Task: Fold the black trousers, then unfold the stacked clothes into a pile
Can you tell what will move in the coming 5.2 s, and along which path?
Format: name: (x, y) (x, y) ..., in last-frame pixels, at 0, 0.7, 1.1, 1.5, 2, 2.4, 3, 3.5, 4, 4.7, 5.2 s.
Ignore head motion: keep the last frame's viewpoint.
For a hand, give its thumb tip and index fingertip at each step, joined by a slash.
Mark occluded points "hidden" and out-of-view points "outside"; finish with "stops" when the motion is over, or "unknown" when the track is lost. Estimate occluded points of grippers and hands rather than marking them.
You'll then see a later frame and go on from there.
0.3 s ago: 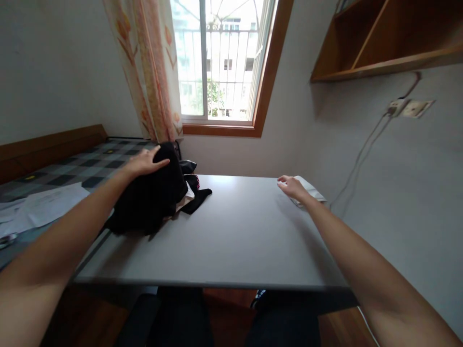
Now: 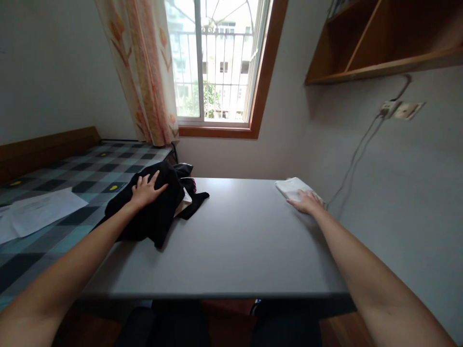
white garment: (297, 191) (241, 200) (237, 200) (240, 204) (238, 206) (239, 205) (239, 203) (236, 205) (238, 206) (239, 205) (237, 210)
left hand: (170, 185)/(158, 170) (220, 209)/(221, 201) (221, 216)/(224, 206) (222, 219)/(225, 212) (222, 217)/(225, 213) (225, 226)/(225, 212) (224, 224)/(226, 211) (222, 222)/(223, 213) (220, 221)/(222, 213) (219, 220)/(221, 213) (217, 216)/(218, 211)
right hand: (287, 200)/(298, 191) (239, 205)/(244, 207) (239, 203)/(240, 203) (266, 194)/(272, 189) (245, 208)/(247, 199) (246, 208)/(247, 199) (246, 207)/(248, 200) (248, 208)/(248, 201) (248, 209)/(248, 202) (249, 208)/(249, 201) (263, 198)/(261, 193)

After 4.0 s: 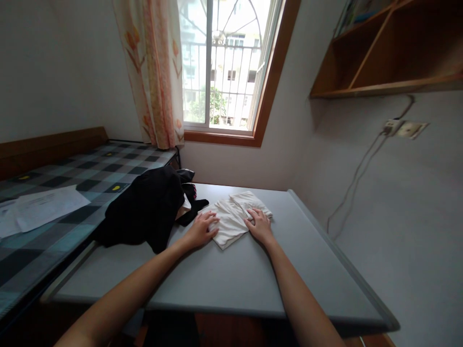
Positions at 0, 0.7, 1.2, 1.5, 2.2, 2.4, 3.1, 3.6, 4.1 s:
white garment: (236, 216) (237, 216) (234, 221) (242, 220) (241, 223) (244, 224) (214, 218) (157, 153) (165, 178)
left hand: (218, 229)/(220, 221) (217, 229)/(219, 222) (215, 224)/(216, 219) (214, 226)/(215, 223) (217, 227)/(215, 220) (214, 224)/(212, 221) (219, 216)/(218, 205) (174, 165)/(157, 152) (180, 179)/(173, 175)
right hand: (246, 219)/(247, 211) (248, 218)/(247, 211) (261, 209)/(260, 204) (287, 211)/(290, 205) (268, 214)/(280, 205) (248, 220)/(253, 211) (244, 212)/(235, 212) (245, 212)/(241, 211) (243, 213)/(241, 213)

